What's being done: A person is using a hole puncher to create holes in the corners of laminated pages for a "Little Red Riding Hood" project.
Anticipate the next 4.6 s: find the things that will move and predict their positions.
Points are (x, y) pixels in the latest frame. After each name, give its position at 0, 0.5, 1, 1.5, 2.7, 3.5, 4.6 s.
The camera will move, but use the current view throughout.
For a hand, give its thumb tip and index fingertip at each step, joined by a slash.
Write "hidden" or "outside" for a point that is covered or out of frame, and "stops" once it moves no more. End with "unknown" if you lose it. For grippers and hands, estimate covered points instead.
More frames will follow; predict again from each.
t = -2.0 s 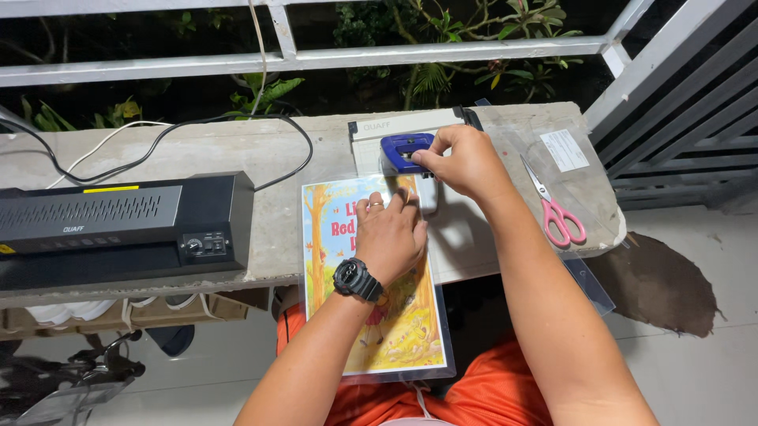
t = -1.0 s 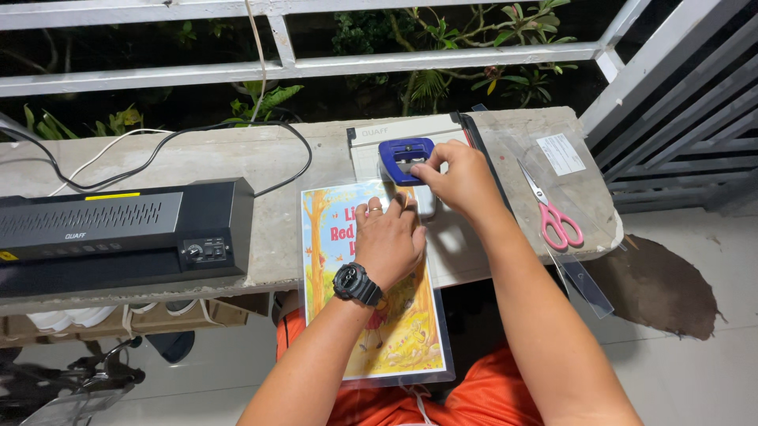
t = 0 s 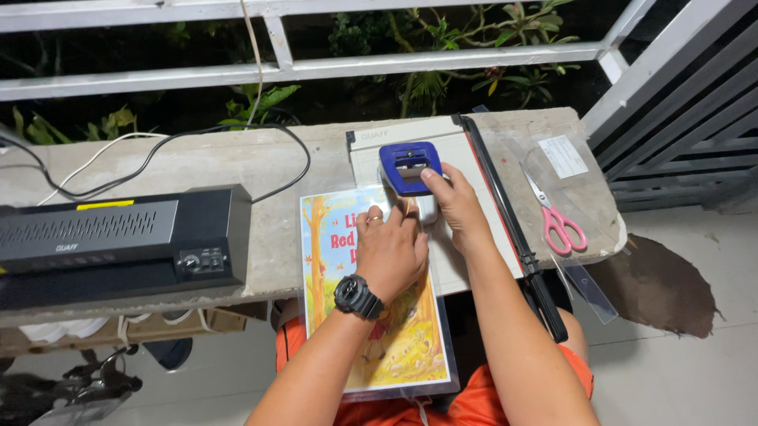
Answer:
laminated Little Red Riding Hood page: (374, 291) (377, 288) (379, 287) (379, 291) (394, 316) (402, 315) (331, 322)
left hand: (425, 244)/(416, 218) (428, 247)/(417, 216) (428, 255)/(418, 234) (427, 252)/(417, 218) (328, 258)/(297, 246) (344, 252)/(349, 259) (364, 220)/(379, 232)
right hand: (420, 173)/(436, 167) (422, 175)/(424, 169) (420, 196)/(429, 181) (457, 152)/(429, 183) (458, 277)/(452, 265) (467, 204)/(469, 200) (387, 279)/(393, 248)

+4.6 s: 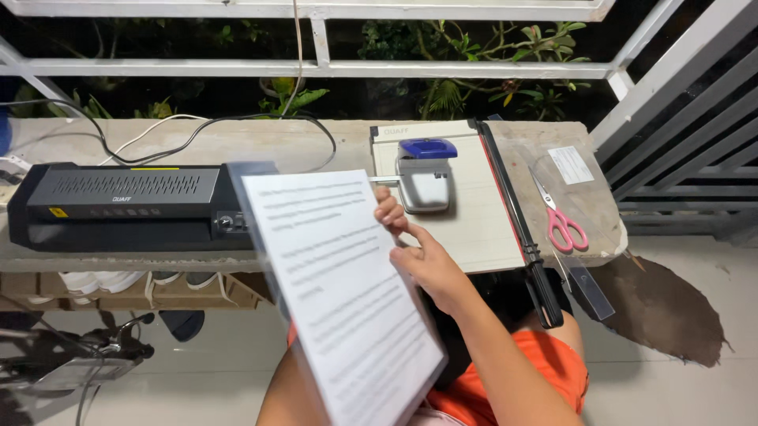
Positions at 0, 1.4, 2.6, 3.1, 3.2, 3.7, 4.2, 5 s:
laminated Little Red Riding Hood page: (343, 290) (387, 274) (383, 266) stops
left hand: (381, 199)/(394, 212) (337, 210)/(330, 198) (390, 212)/(384, 194) (415, 215)/(410, 200) (416, 215)/(410, 200) (411, 211)/(410, 197) stops
right hand: (397, 255)/(405, 232) (440, 258)/(441, 236) (436, 255)/(440, 231) (435, 252)/(441, 229) (438, 247)/(443, 224) (423, 211)/(423, 198) (422, 210)/(428, 193) (422, 210)/(436, 189)

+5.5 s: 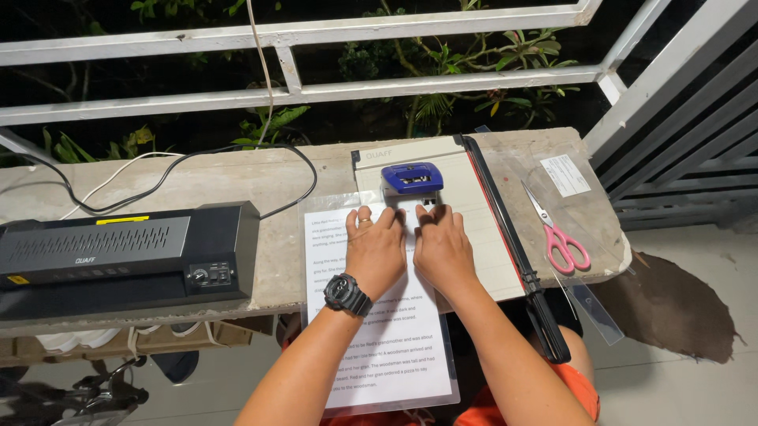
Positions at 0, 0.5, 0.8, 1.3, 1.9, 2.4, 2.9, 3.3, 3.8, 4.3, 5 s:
laminated Little Red Riding Hood page: (378, 302) (377, 298) (375, 300) (377, 301) (380, 301) (381, 301) (380, 302) (383, 299) (378, 302) (384, 348) (273, 360)
blue and grey hole puncher: (413, 194) (413, 194) (413, 194) (412, 194) (414, 194) (415, 194) (414, 194) (416, 194) (409, 211) stops
left hand: (400, 239)/(403, 225) (406, 247)/(409, 229) (408, 250)/(408, 230) (410, 250)/(409, 230) (419, 253)/(409, 229) (417, 259)/(409, 230) (417, 261)/(409, 231) (415, 264)/(412, 240) (417, 260)/(408, 231) (421, 289)/(406, 256) (250, 367)/(268, 339)
right hand: (424, 235)/(423, 216) (423, 236)/(423, 217) (441, 218)/(439, 221) (432, 214)/(415, 201) (435, 230)/(419, 204) (422, 230)/(420, 205) (418, 232)/(420, 205) (414, 242)/(418, 219) (448, 244)/(455, 220) (435, 347)/(441, 319) outside

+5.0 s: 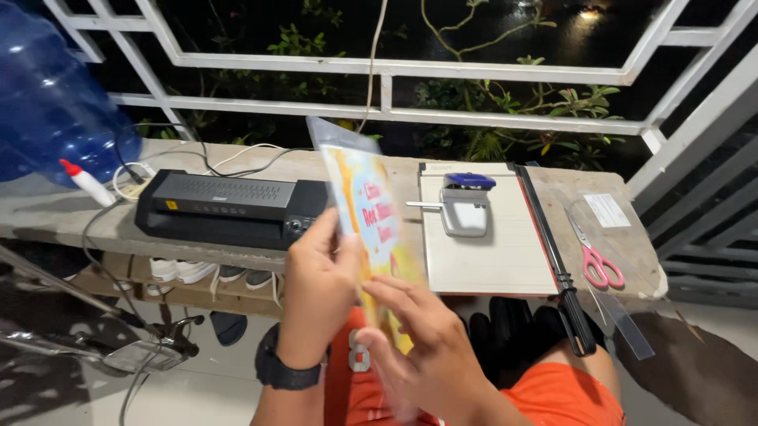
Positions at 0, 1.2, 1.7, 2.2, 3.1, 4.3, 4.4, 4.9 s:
laminated Little Red Riding Hood page: (373, 237) (428, 253) (435, 252) (445, 256) (450, 250) (534, 260) (563, 290) (637, 295)
left hand: (355, 242)/(368, 230) (349, 184)/(351, 177) (366, 186)/(369, 189) (381, 184)/(384, 195) (391, 241)/(391, 244) (467, 248)/(471, 243) (494, 257)/(501, 255) (534, 318)/(535, 312)
right hand: (375, 327)/(374, 289) (475, 173)/(475, 161) (490, 174)/(491, 169) (510, 188)/(512, 190) (504, 301)/(501, 299) (611, 362)/(599, 338) (624, 362)/(613, 336) (700, 339)/(696, 320)

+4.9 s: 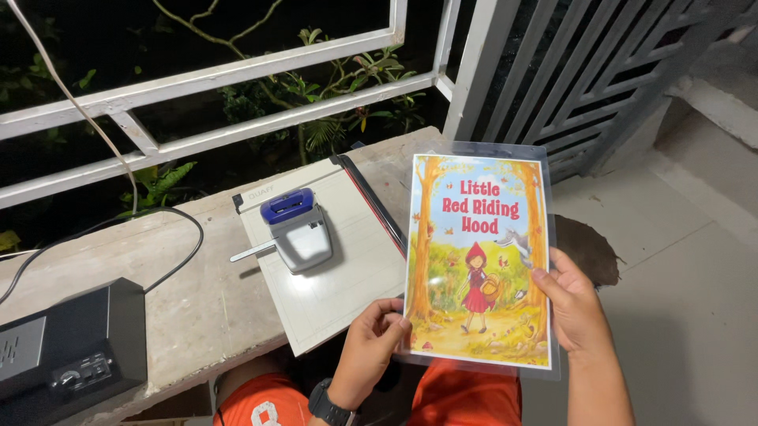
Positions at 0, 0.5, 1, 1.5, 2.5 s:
laminated Little Red Riding Hood page: (478, 257) (443, 269) (257, 250) outside outside
left hand: (407, 325)/(407, 315) (393, 321)/(386, 332) (211, 351)/(216, 360) outside outside
right hand: (534, 277)/(527, 256) (506, 286)/(494, 264) (398, 324)/(386, 301) (176, 311)/(186, 268) (145, 383)/(174, 314)

